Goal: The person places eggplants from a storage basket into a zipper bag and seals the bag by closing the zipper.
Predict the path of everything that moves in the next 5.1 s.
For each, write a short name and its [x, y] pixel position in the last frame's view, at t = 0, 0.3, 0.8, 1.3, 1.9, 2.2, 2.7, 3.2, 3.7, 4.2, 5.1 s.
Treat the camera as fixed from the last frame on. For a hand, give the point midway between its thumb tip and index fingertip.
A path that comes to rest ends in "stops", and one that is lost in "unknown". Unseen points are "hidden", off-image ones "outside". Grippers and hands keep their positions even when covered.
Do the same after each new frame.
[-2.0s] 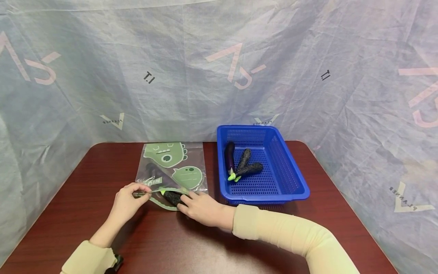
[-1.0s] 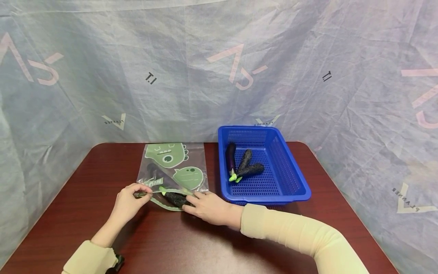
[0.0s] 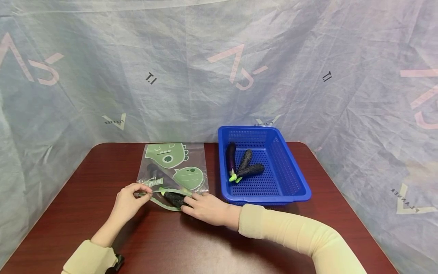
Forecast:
dark green cucumber with bright green tip: [178, 200] [175, 199] [173, 197] [172, 196] stops
right hand: [188, 210] [184, 210] [181, 208] [181, 203] [179, 199] [179, 199] [182, 202] [188, 206] [192, 204] [195, 198] [223, 173]

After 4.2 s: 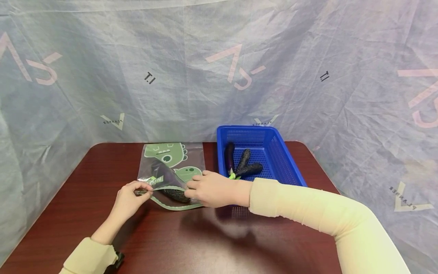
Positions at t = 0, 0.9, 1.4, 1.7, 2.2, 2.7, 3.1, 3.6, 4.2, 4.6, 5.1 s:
right hand: [193, 196] [221, 172] [230, 164] [234, 162] [243, 166] [247, 170] [248, 171] [248, 171] [248, 170] [248, 169] [248, 166]

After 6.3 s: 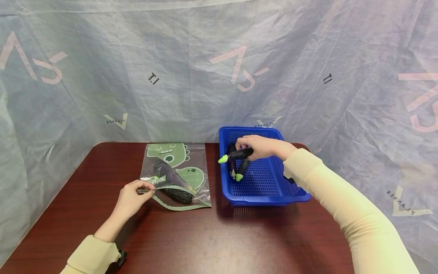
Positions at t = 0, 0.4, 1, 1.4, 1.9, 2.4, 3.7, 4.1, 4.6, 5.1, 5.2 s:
dark green cucumber with bright green tip: [241, 154] [235, 150] [225, 154] [220, 158] [212, 162] [207, 172] [196, 202] [195, 204] [193, 203] stops
right hand: [245, 155] [239, 153] [230, 157] [224, 160] [216, 165] [211, 175] [199, 205] [198, 206] [194, 207] [193, 209] [192, 209]

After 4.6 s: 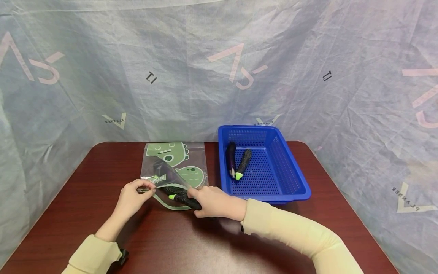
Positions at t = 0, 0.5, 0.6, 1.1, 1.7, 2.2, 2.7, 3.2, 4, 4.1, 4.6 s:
dark green cucumber with bright green tip: [192, 202] [190, 205] [190, 205] [188, 205] [183, 204] [179, 203] [178, 204] [179, 204] [178, 204] [178, 204] [175, 203]
right hand: [193, 206] [191, 208] [191, 209] [190, 210] [186, 208] [182, 208] [181, 209] [186, 215] [190, 218] [189, 217] [184, 215]

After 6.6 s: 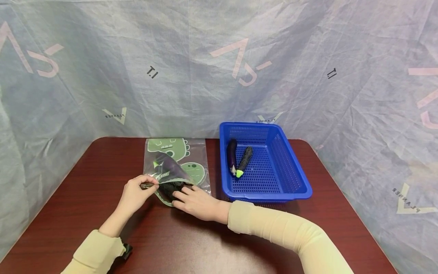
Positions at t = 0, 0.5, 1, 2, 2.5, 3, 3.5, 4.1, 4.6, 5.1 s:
right hand: [178, 206] [181, 208] [179, 206] [173, 200] [172, 197] [173, 200] [176, 205] [184, 205] [195, 188] [209, 177]

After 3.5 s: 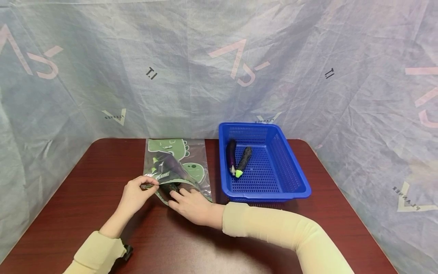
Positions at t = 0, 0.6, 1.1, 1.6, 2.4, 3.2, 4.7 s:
right hand: [176, 205] [183, 205] [194, 188] [208, 177] [228, 160] [235, 154] [245, 163]

